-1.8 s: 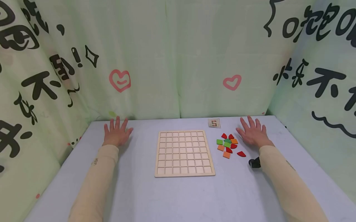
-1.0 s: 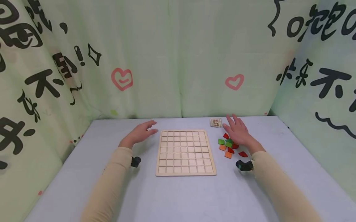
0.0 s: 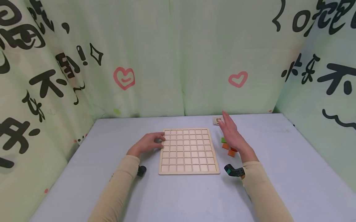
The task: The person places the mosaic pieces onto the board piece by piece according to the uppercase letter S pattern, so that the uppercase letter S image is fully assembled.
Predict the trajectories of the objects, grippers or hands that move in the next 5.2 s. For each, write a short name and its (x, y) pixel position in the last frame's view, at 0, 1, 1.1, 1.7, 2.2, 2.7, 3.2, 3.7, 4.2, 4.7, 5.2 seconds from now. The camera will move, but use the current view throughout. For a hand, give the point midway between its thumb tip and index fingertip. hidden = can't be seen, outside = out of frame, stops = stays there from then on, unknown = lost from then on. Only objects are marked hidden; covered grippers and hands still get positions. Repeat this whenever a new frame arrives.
red quarter-circle tile: (229, 134) (229, 134) (229, 134) (226, 133) (226, 133) (225, 131) (221, 134) (222, 134) (221, 134) (219, 133) (211, 132)
right hand: (224, 116) (232, 129) (232, 130) (228, 132) (227, 133) (226, 131) (224, 132) (225, 131) (224, 133) (223, 132) (215, 131)

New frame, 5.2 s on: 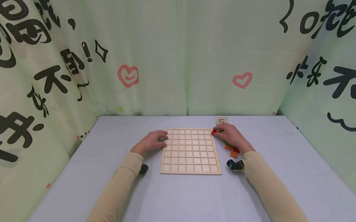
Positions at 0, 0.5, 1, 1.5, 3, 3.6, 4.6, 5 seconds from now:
red quarter-circle tile: (214, 132) (203, 134) (190, 134) (183, 136) stops
right hand: (217, 132) (207, 134) (196, 133) (188, 135) (186, 136) (189, 133) (232, 132) (244, 137)

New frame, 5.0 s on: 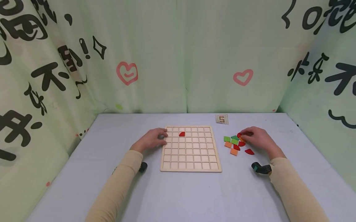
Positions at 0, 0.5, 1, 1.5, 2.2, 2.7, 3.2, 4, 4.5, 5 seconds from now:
orange square tile: (242, 140) (242, 139) (245, 138) (245, 137) (242, 133) (229, 130) (213, 134) (199, 134) (193, 133) (190, 134)
right hand: (244, 135) (244, 139) (247, 138) (246, 137) (243, 133) (231, 130) (216, 133) (202, 133) (196, 133) (193, 133)

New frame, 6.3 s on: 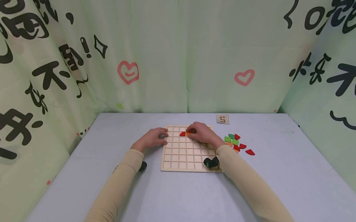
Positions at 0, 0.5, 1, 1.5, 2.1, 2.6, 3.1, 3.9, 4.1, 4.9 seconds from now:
right hand: (192, 133) (192, 133) (203, 131) (227, 131) (244, 134) (242, 136) (241, 136) (241, 138) (239, 136) (237, 135)

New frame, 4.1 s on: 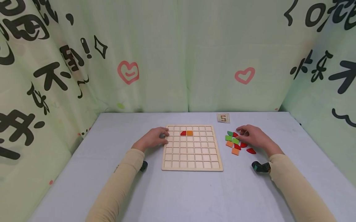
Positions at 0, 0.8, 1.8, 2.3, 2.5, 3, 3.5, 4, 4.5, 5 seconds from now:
red quarter-circle tile: (235, 134) (235, 134) (227, 129) (210, 129) (204, 131) (197, 132) stops
right hand: (240, 135) (238, 134) (229, 129) (212, 130) (207, 131) (200, 133) stops

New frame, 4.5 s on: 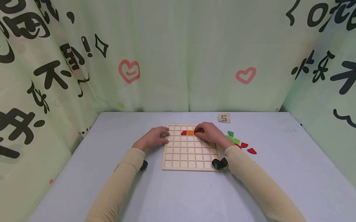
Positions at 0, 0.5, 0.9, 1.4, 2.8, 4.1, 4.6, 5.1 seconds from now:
light green square tile: (236, 141) (236, 141) (236, 141) (236, 141) (236, 140) (238, 138) (239, 137) (226, 134)
right hand: (200, 133) (200, 133) (200, 133) (205, 130) (239, 140) (240, 138) (240, 136) (229, 134)

